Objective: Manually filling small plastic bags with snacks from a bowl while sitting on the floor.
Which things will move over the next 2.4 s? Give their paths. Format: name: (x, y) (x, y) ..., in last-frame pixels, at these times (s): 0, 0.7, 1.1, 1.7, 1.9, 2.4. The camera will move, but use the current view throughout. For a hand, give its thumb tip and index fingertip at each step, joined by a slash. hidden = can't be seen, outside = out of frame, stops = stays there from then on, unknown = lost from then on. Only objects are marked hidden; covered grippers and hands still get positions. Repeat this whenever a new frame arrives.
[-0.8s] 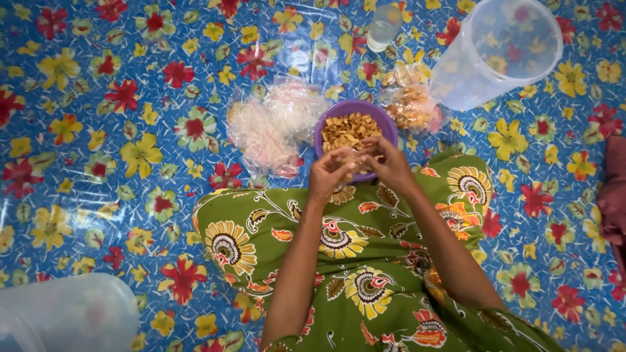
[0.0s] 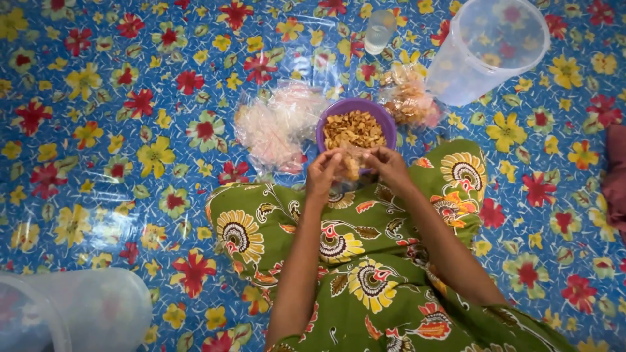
left hand: (337, 154)/(339, 148) (344, 168)/(338, 164) (342, 156)/(337, 149) (349, 146)/(347, 143) (350, 148)/(348, 145) (347, 149)/(345, 150)
right hand: (364, 155)/(365, 154) (346, 158)/(347, 153) (352, 153)/(353, 148) (357, 150)/(358, 146) (357, 151)/(356, 146) (353, 153)/(353, 151)

